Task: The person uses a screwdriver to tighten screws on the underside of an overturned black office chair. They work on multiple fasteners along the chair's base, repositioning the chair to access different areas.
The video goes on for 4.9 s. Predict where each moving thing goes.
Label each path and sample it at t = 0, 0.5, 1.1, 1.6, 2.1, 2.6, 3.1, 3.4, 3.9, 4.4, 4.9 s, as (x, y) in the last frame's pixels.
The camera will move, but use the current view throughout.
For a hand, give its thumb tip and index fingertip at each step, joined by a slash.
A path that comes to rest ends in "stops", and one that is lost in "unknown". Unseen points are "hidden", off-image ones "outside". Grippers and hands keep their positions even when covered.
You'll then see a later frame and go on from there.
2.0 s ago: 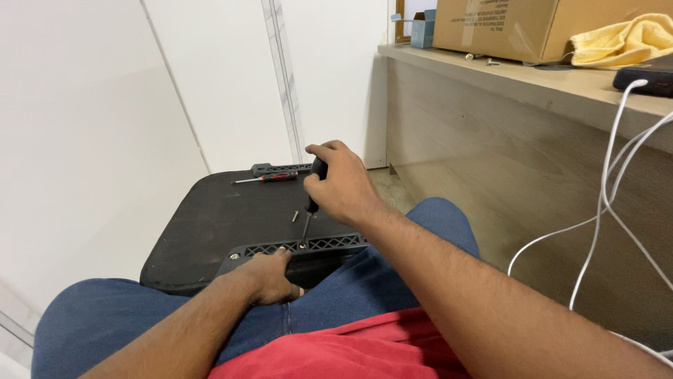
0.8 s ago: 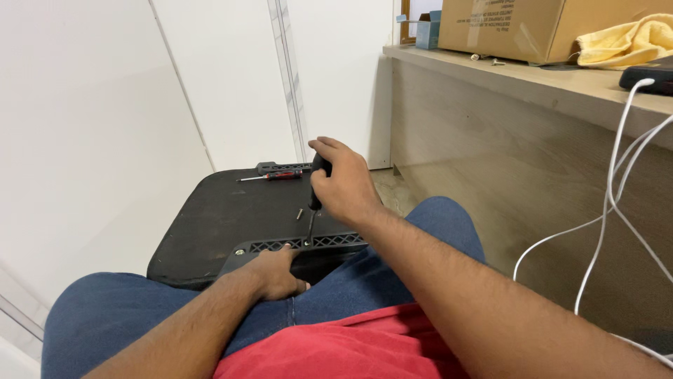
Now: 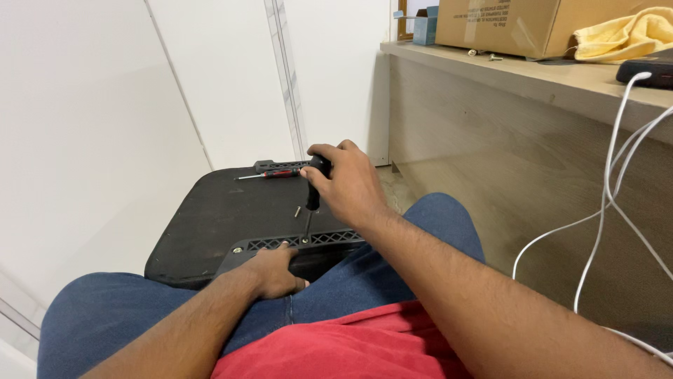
black-handled screwdriver: (313, 196) (302, 195) (301, 196) (277, 182) (288, 186) (292, 190) (307, 188) (306, 179) (312, 184) (307, 195) (322, 198)
left hand: (306, 288)/(293, 250) (313, 291)/(295, 251) (333, 298)/(293, 267) (324, 307)/(303, 262) (322, 325)/(305, 271) (315, 326)/(303, 289) (307, 324)/(302, 276) (269, 322)/(267, 291) (246, 289)/(245, 284) (255, 253)/(247, 252) (248, 266)/(243, 258)
right hand: (309, 174)/(316, 152) (291, 175)/(299, 157) (293, 168)/(295, 146) (264, 186)/(263, 159) (277, 188)/(278, 165) (281, 197)/(279, 163) (304, 186)/(306, 167) (304, 180)/(304, 159) (310, 181)/(315, 184) (314, 191)/(308, 190) (332, 197)/(319, 201)

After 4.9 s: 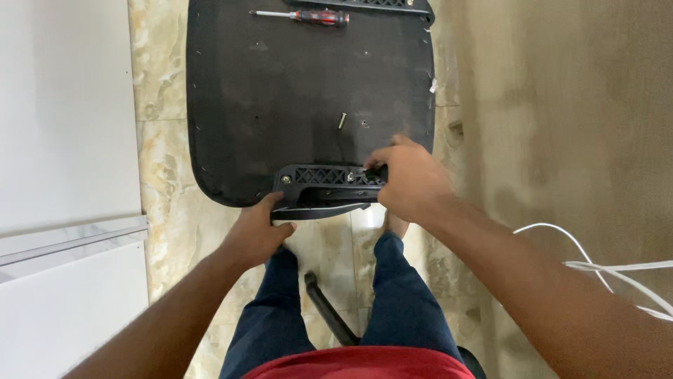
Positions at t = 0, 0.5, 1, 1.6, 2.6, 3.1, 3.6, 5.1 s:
black-handled screwdriver: (374, 173) (360, 172) (366, 166) (374, 180) (364, 175) (349, 181) (353, 172) (349, 189)
left hand: (294, 226)/(279, 192) (300, 237)/(287, 206) (305, 234)/(292, 208) (302, 213)/(305, 180) (327, 219)/(321, 180) (325, 205)/(321, 178) (321, 206)/(327, 176) (318, 204)/(328, 185)
right hand: (388, 184)/(369, 167) (369, 178)/(352, 161) (374, 181)/(358, 169) (379, 187)/(377, 164) (356, 169)/(369, 147) (334, 170)/(350, 139) (347, 162)/(352, 138) (356, 188)/(351, 155)

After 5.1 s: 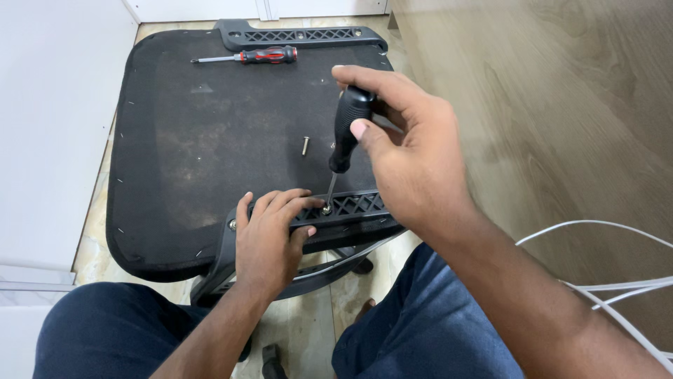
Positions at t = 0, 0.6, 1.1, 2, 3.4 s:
left hand: (310, 229)/(320, 201) (313, 225)/(319, 193) (311, 228)/(323, 194) (308, 225)/(321, 189) (317, 242)/(324, 189)
right hand: (354, 132)/(338, 76) (339, 127)/(340, 86) (346, 126)/(325, 68) (354, 119)/(339, 48) (342, 116)/(339, 69)

